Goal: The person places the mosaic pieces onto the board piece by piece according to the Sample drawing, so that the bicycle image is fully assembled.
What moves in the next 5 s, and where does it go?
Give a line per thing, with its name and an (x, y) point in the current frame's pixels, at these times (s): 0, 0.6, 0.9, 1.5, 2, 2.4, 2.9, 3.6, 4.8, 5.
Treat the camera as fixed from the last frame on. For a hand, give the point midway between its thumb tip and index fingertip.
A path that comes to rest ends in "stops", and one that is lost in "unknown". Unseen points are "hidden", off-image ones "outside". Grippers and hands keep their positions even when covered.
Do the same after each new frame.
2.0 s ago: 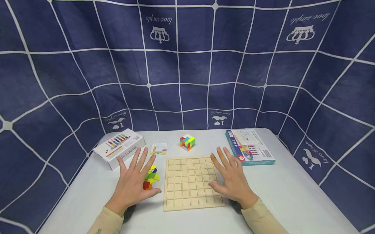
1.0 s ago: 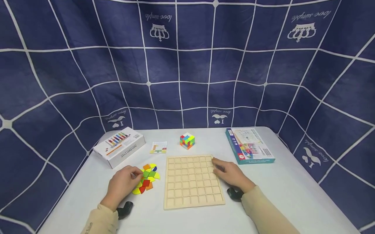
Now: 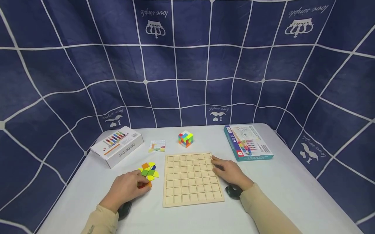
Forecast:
orange square mosaic piece: (149, 185) (152, 187) (154, 187) (164, 183) (176, 174) (177, 174) (177, 171) stops
left hand: (146, 188) (150, 190) (152, 190) (162, 186) (174, 177) (175, 177) (174, 176) (172, 172) (151, 166) (153, 165)

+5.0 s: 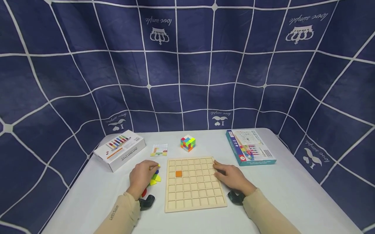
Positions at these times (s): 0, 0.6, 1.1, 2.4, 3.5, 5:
left hand: (155, 169) (181, 179) (183, 177) (184, 177) (145, 172) (142, 173)

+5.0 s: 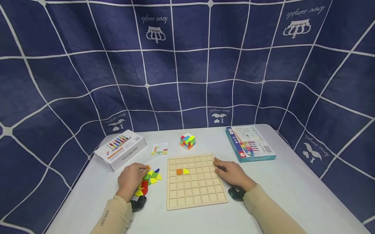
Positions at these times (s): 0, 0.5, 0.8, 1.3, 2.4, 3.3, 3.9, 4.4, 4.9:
orange square mosaic piece: (148, 168) (153, 164) (174, 174) (181, 182) (180, 178) stops
left hand: (143, 172) (149, 169) (170, 178) (178, 185) (158, 179) (142, 183) (138, 182) (140, 182) (142, 180)

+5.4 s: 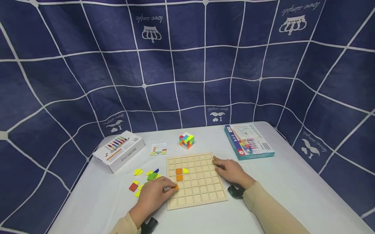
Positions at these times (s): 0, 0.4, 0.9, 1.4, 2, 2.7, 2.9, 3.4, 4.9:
yellow quarter-circle mosaic piece: (138, 174) (138, 174) (138, 174) (138, 174) (138, 174) (131, 178) (129, 180) stops
left hand: (173, 191) (179, 192) (176, 191) (173, 188) (130, 181) (125, 182) (122, 183) stops

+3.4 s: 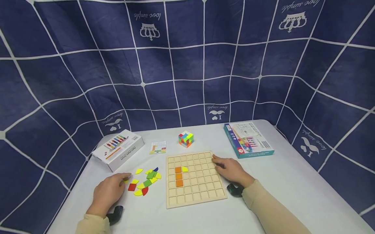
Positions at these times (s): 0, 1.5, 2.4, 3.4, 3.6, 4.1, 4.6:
yellow quarter-circle mosaic piece: (126, 180) (126, 178) (125, 178) (170, 192) (171, 192) stops
left hand: (121, 183) (120, 183) (122, 182) (167, 198) (168, 198) stops

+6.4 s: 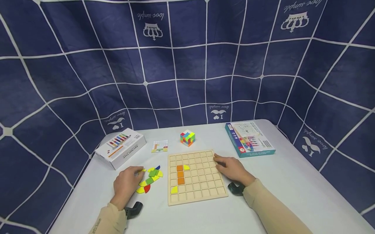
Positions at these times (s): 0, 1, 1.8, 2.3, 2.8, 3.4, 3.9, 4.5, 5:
yellow quarter-circle mosaic piece: (143, 170) (145, 171) (143, 170) (142, 171) (143, 171) (149, 171) (172, 195) (174, 200) (176, 197)
left hand: (138, 174) (140, 175) (141, 173) (138, 174) (138, 174) (145, 174) (171, 200) stops

